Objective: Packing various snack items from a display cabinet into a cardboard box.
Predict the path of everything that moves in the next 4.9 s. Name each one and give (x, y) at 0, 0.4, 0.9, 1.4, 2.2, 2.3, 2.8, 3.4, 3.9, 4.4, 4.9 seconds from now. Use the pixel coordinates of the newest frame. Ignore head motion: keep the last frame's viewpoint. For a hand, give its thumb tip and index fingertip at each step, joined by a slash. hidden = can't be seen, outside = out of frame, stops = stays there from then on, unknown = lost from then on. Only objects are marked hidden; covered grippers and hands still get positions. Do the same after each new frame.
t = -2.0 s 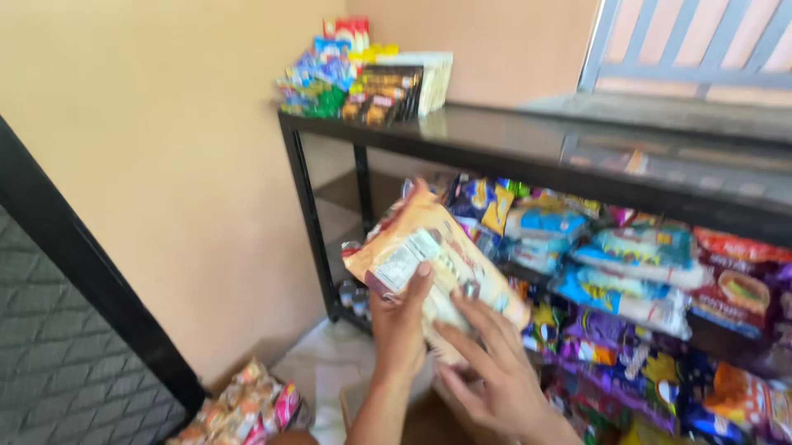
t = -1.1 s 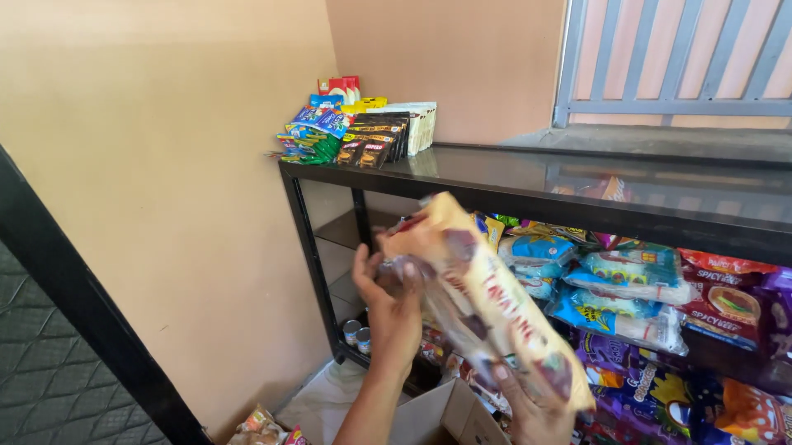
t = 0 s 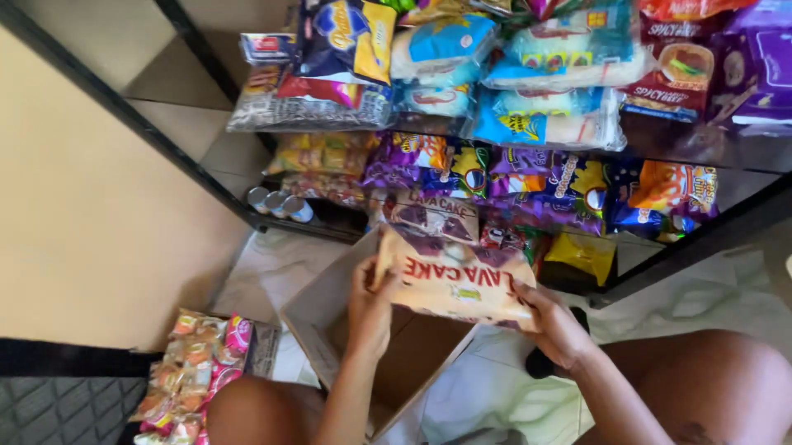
cream Lava Cake pack: (455, 279) (493, 267) (445, 220) (437, 220) (462, 229) stops
teal seahorse noodle pack: (567, 43) (567, 43) (567, 43) (567, 43) (567, 43) (567, 43) (567, 43) (567, 43) (567, 43) (571, 73) (580, 74)
left hand: (390, 266)/(381, 255) (446, 244)/(447, 227) (417, 210)/(418, 194) (428, 208)/(418, 181) (411, 225)/(404, 197) (403, 232)/(394, 206) (412, 282)/(406, 265) (474, 246)/(465, 223) (537, 104)/(522, 63) (541, 89)/(519, 68) (546, 95)/(524, 39)
right hand: (523, 284)/(505, 284) (536, 264)/(526, 268) (483, 211)/(480, 213) (463, 208)/(469, 203) (465, 228)/(474, 216) (464, 239)/(471, 229) (447, 277)/(447, 264) (519, 219)/(519, 201) (593, 87)/(633, 61) (604, 90)/(625, 66) (602, 94)/(633, 69)

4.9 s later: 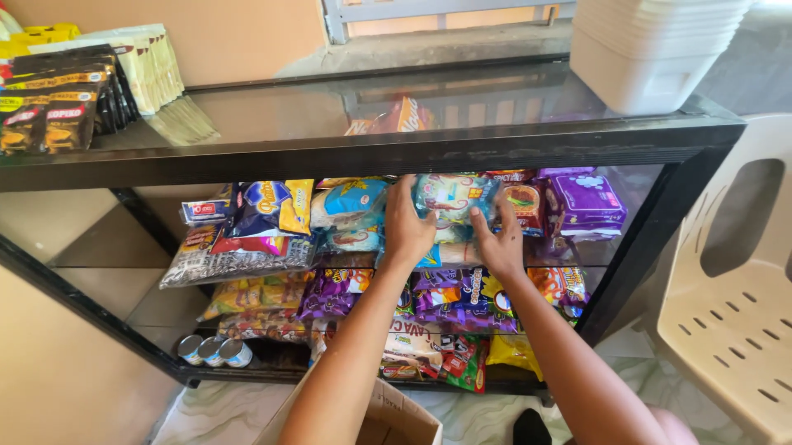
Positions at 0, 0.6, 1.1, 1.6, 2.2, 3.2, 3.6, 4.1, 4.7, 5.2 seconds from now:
teal seahorse noodle pack: (454, 197) (444, 216) (346, 372) outside outside outside stops
blue and white misua pack: (443, 202) (443, 202) (443, 202) hidden hidden (434, 195) (444, 201) (429, 247) outside outside
left hand: (435, 212)/(411, 174) (427, 228)/(389, 190) (324, 379)/(312, 362) outside/(324, 433) outside/(343, 437) (410, 206)/(382, 197) (430, 218)/(413, 210) (389, 269)/(368, 251) (320, 441)/(304, 433) (336, 444)/(317, 441)
right hand: (473, 209)/(491, 191) (472, 230)/(488, 213) (359, 367)/(371, 352) (369, 434)/(372, 409) (362, 434)/(364, 412) (469, 199)/(484, 193) (486, 210)/(491, 204) (470, 277)/(481, 258) (367, 444)/(375, 436) outside/(368, 434)

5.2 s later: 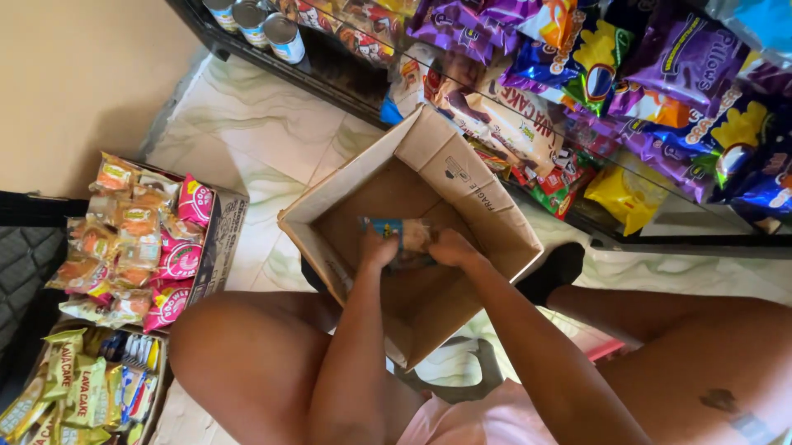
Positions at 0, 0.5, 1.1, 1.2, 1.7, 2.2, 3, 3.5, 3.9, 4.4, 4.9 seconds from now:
teal seahorse noodle pack: outside outside outside outside outside (537, 214) (401, 222) (539, 320) stops
blue and white misua pack: (765, 25) (765, 25) (765, 25) (765, 25) (765, 25) (765, 25) (765, 25) (765, 25) (765, 25) (765, 25) (736, 85)
open cardboard box: (408, 235) (408, 235) (408, 235) (408, 235) (408, 235) (408, 235) (408, 235) (403, 234) (440, 261) (524, 283) (524, 283)
left hand: (398, 234)/(376, 220) (498, 136)/(490, 113) outside outside outside (482, 211)/(460, 174) (394, 234)/(377, 206) (429, 219)/(423, 198) (460, 231)/(458, 210) (686, 82)/(683, 37) (685, 74)/(684, 3)
right hand: (424, 248)/(433, 237) (718, 169)/(712, 149) outside outside outside (540, 216)/(569, 189) (422, 244)/(442, 227) (451, 242)/(462, 233) (494, 245)/(505, 247) (767, 187)/(746, 175) outside

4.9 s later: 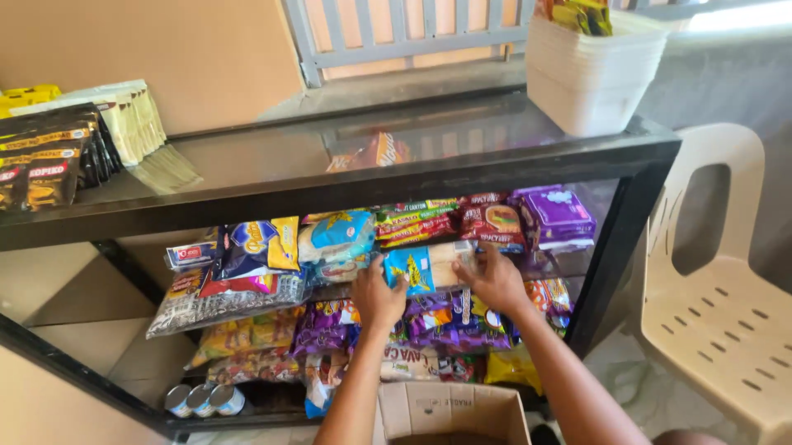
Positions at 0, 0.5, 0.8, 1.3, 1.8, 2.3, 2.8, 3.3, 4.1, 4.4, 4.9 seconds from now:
blue and white misua pack: (429, 268) (431, 265) (438, 345) outside stops
dark red spicy beef noodle packet: (493, 224) (493, 224) (493, 224) (493, 224) (493, 224) (493, 224) (493, 229) (488, 234) (439, 435) outside outside
left hand: (403, 275)/(380, 255) (406, 274)/(387, 261) (396, 334)/(386, 318) outside/(386, 437) outside/(372, 439) (421, 353)/(416, 339) (489, 235)/(467, 224) (478, 244)/(463, 236) (417, 417)/(415, 416) (412, 439)/(409, 444) outside
right hand: (456, 263)/(481, 241) (465, 275)/(483, 246) (469, 349)/(474, 332) outside/(455, 440) outside (484, 307)/(483, 293) (502, 262)/(522, 228) (502, 263)/(531, 226) (445, 426)/(453, 419) (444, 443)/(451, 424) outside

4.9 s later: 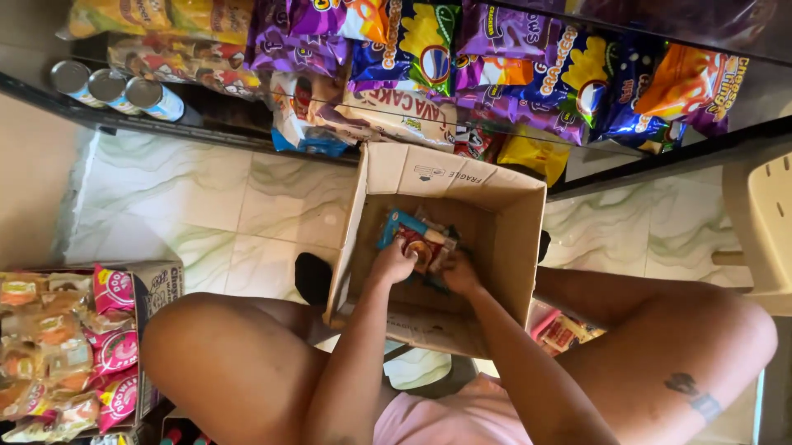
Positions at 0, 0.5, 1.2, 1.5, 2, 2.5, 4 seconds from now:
dark red spicy beef noodle packet: (421, 250) (429, 268) (449, 312) (465, 347) (465, 347) hidden hidden
red Ho-Mi noodle packet: outside outside outside outside (653, 187) (435, 259) hidden
left hand: (416, 252)/(408, 245) (510, 212)/(508, 192) outside (731, 21)/outside (567, 197)/(539, 119) (409, 248)/(404, 240) outside
right hand: (443, 262)/(443, 252) (612, 180)/(604, 163) outside (784, 65)/outside (644, 223)/(673, 194) (459, 260)/(474, 239) outside

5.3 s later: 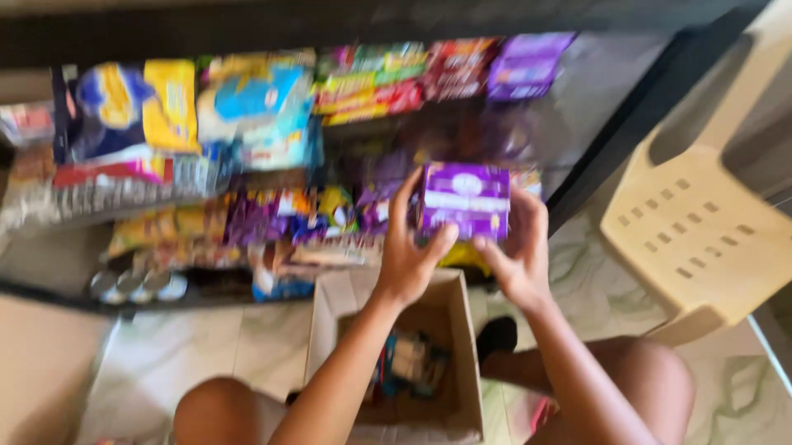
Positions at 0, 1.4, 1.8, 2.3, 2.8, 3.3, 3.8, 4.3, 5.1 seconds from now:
purple square pack: (465, 201) (386, 366) (386, 366) hidden hidden hidden hidden hidden hidden
purple square pack: (528, 66) (528, 66) (528, 66) (520, 111) (548, 93) (551, 93) (402, 303) (372, 352) (385, 378)
left hand: (453, 230)/(419, 173) (348, 272)/(338, 253) (470, 103)/(462, 78) (546, 58)/outside (559, 83)/(551, 46) (533, 111)/(513, 57) (393, 306)/(369, 286) (375, 354)/(357, 343) (430, 229)/(421, 204)
right hand: (477, 239)/(511, 190) (378, 272)/(369, 264) (532, 77)/(560, 56) (559, 86)/(575, 70) (569, 79)/(568, 71) (548, 119)/(588, 84) (418, 319)/(430, 288) (388, 360)/(397, 350) (480, 193)/(474, 192)

